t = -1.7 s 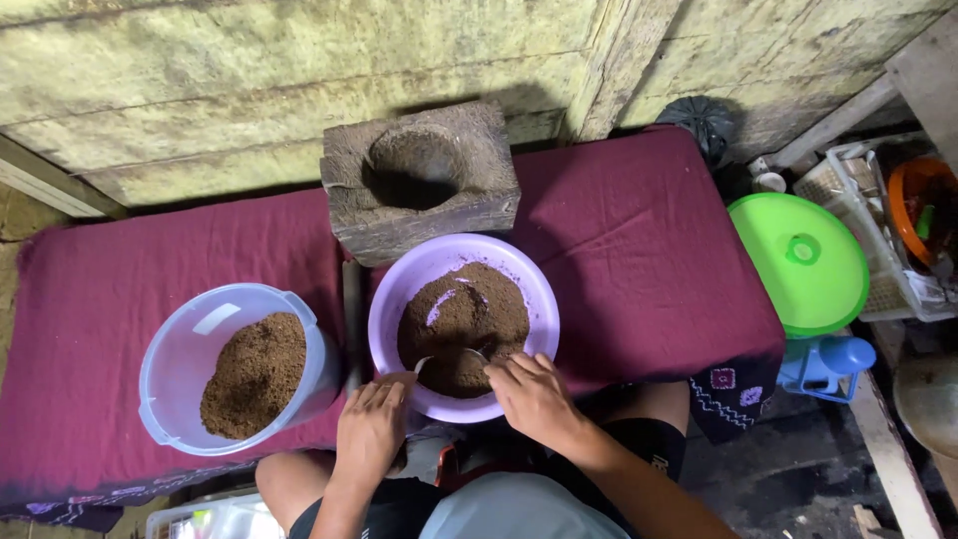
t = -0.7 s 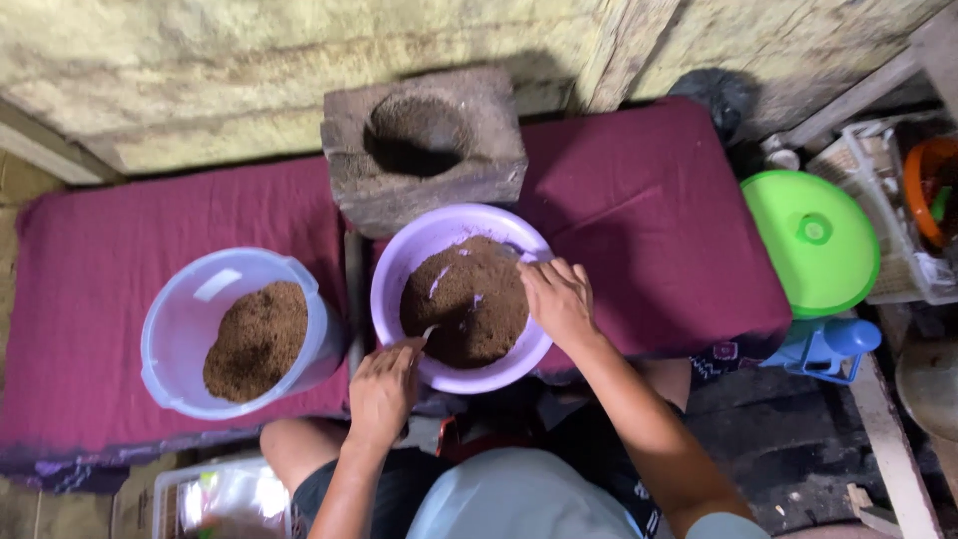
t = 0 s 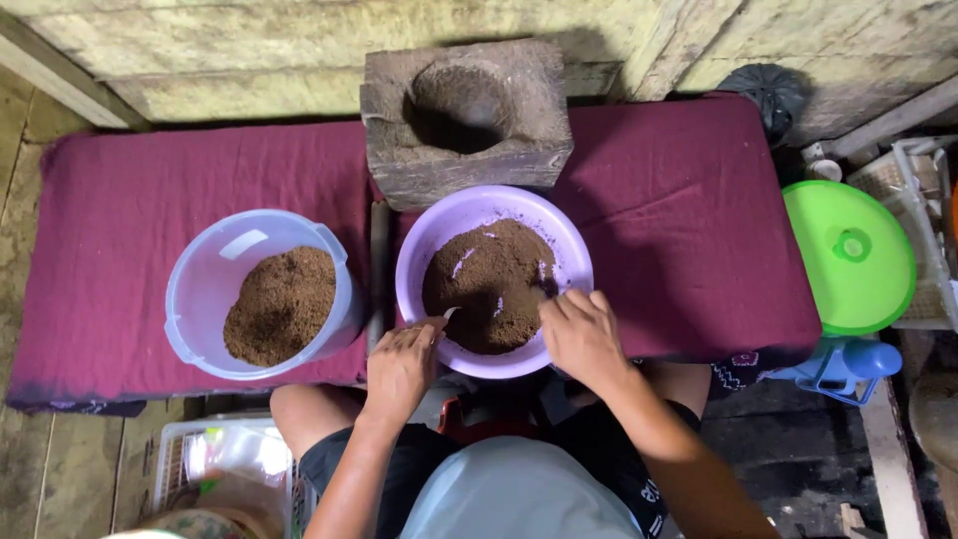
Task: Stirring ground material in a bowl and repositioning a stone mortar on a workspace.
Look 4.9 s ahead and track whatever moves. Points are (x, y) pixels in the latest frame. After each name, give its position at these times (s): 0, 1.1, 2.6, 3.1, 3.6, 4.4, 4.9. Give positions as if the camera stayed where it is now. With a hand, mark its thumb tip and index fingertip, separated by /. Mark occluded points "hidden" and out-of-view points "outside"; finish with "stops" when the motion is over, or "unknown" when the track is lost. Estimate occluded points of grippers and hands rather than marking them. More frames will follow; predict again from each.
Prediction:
metal spoon: (542, 292) (483, 261) (497, 234) (528, 334) (488, 260) (512, 314) (493, 259)
small metal spoon: (448, 314) (441, 316) (419, 289) (476, 327) (445, 266) (456, 320) (415, 276)
left hand: (445, 333)/(435, 337) (425, 338)/(436, 330) (413, 314)/(422, 306) (463, 343)/(472, 346) (441, 276)/(444, 276) (448, 321)/(454, 319) (399, 294)/(404, 287)
right hand: (544, 314)/(546, 321) (500, 271)/(483, 268) (513, 255)/(495, 249) (557, 347)/(545, 342) (504, 269)/(491, 268) (531, 308)/(519, 310) (517, 250)/(506, 250)

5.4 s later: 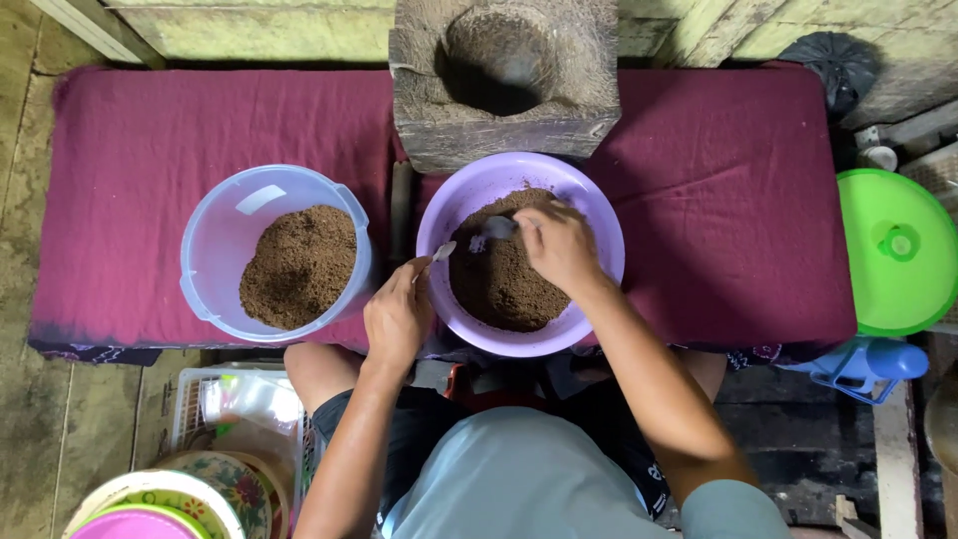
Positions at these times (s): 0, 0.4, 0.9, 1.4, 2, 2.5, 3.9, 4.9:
metal spoon: (509, 226) (494, 261) (564, 245) (563, 301) (533, 314) (567, 204) (536, 312) (541, 201)
small metal spoon: (440, 253) (440, 253) (468, 263) (482, 276) (473, 284) (475, 259) (459, 291) (450, 274)
left hand: (424, 270)/(430, 265) (421, 269)/(427, 264) (450, 278)/(454, 273) (466, 290)/(469, 286) (457, 298)/(461, 292) (465, 276)/(468, 278) (446, 311)/(451, 307) (439, 293)/(443, 292)
right hand: (523, 217)/(515, 222) (513, 250)/(500, 252) (594, 261)/(573, 257) (584, 329)/(567, 317) (562, 321)/(550, 316) (585, 216)/(576, 211) (560, 333)/(542, 326) (562, 209)/(550, 213)

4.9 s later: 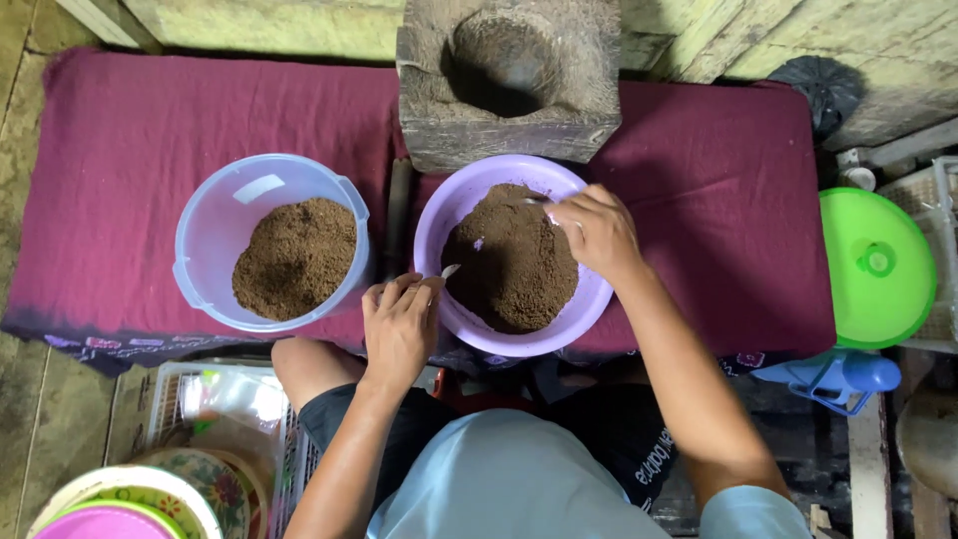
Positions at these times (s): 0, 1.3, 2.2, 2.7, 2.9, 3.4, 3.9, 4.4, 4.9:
metal spoon: (537, 204) (524, 210) (543, 298) (582, 253) (535, 309) (508, 298) (546, 200) (575, 242) (591, 219)
small metal spoon: (446, 273) (460, 271) (445, 267) (450, 268) (453, 273) (446, 279) (446, 276) (487, 266) (557, 272)
left hand: (434, 291)/(438, 290) (448, 287)/(447, 284) (428, 289)/(434, 284) (433, 292)/(438, 285) (438, 294)/(444, 287) (425, 299)/(431, 294) (423, 298)/(431, 293) (477, 281)/(479, 285) (548, 293)/(552, 291)
right hand: (558, 212)/(546, 216) (537, 225)/(522, 222) (564, 295)/(553, 292) (590, 276)/(590, 283) (556, 332)/(540, 328) (532, 298)/(517, 299) (572, 212)/(560, 207) (607, 266)/(594, 258) (611, 240)/(604, 230)

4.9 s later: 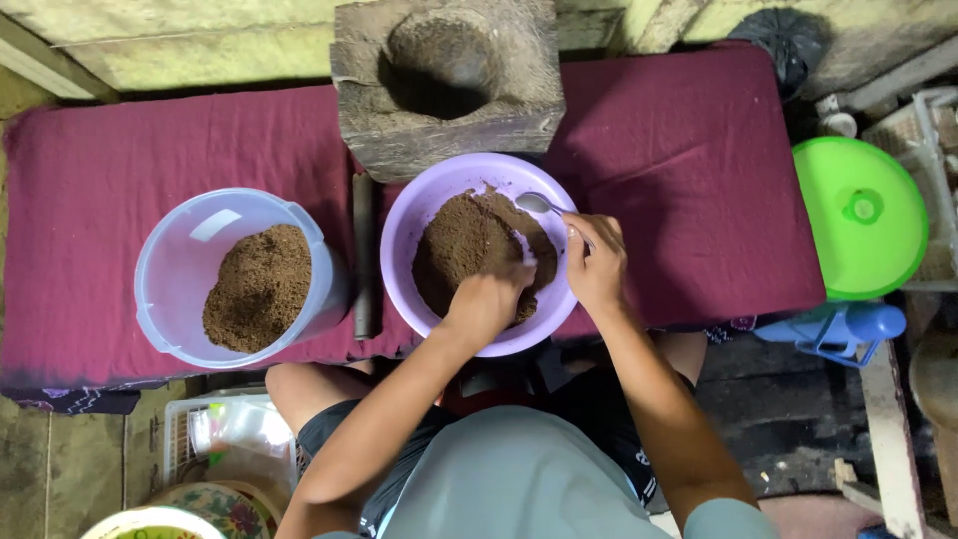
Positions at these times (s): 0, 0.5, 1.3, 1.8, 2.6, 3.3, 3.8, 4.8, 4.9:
metal spoon: (549, 207) (549, 211) (551, 215) (549, 215) (550, 217) (475, 251) (493, 230) (490, 225) (498, 214)
small metal spoon: (527, 264) (446, 284) (466, 219) (432, 228) (516, 289) (411, 237) (401, 241) stops
left hand: (520, 286)/(526, 283) (435, 298)/(444, 291) (461, 226)/(462, 225) (423, 259)/(433, 247) (503, 296)/(511, 293) (401, 257)/(401, 259) (387, 258)/(395, 253) stops
right hand: (573, 225)/(564, 216) (574, 228)/(565, 220) (571, 228)/(564, 221) (571, 228)/(561, 220) (567, 231)/(561, 222) (500, 242)/(487, 242) (522, 215)/(508, 218) (514, 214)/(501, 215) (531, 203)/(518, 203)

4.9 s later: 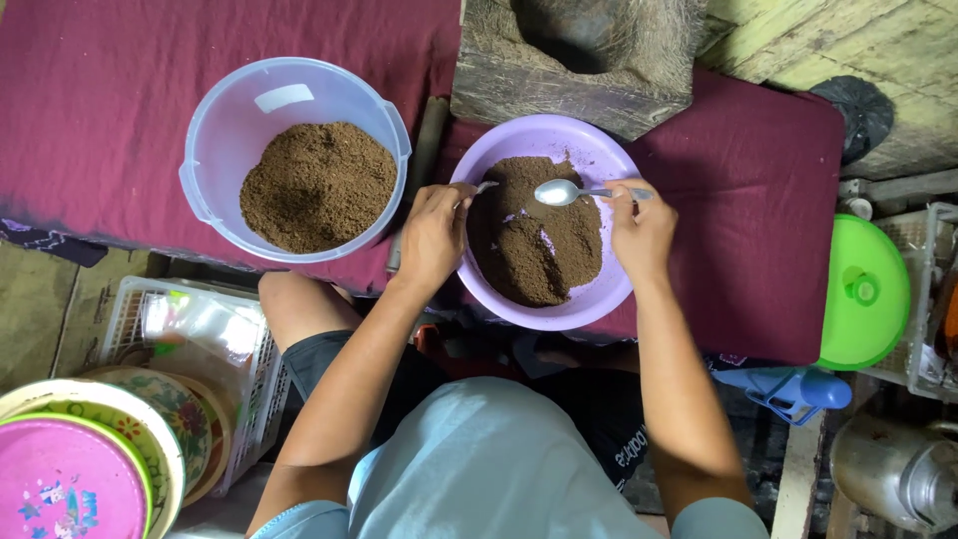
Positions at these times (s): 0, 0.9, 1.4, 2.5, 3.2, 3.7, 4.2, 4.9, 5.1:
metal spoon: (581, 192) (601, 190) (557, 248) (585, 270) (595, 236) (587, 208) (617, 191) (595, 211) (572, 268)
small metal spoon: (482, 187) (486, 187) (476, 209) (479, 207) (482, 205) stops
right hand: (619, 191)/(606, 187) (619, 208)/(604, 202) (584, 251)/(568, 246) (613, 257)/(601, 257) (616, 253)/(605, 247) (615, 217)/(607, 210) (628, 205)/(620, 201) (618, 227)/(607, 217) (601, 266)/(589, 266)

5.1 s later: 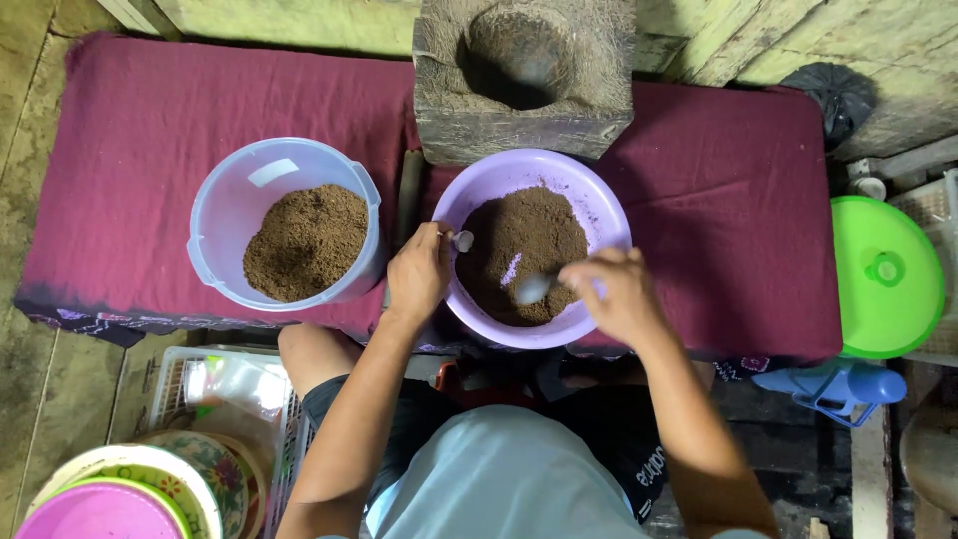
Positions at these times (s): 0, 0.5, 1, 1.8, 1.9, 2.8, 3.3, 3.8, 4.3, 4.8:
metal spoon: (548, 283) (499, 260) (512, 229) (586, 301) (576, 307) (511, 252) (562, 303) (585, 232) (551, 230) (562, 274)
left hand: (450, 231)/(444, 241) (451, 240)/(447, 237) (449, 240)/(449, 238) (451, 248)/(450, 248) stops
right hand: (575, 278)/(563, 279) (512, 262)/(502, 266) (526, 243)/(513, 243) (600, 322)/(585, 314) (589, 321)/(580, 321) (530, 264)/(516, 266) (581, 307)/(567, 306) (586, 264)/(584, 266) (555, 257)/(538, 242) (589, 296)/(570, 287)

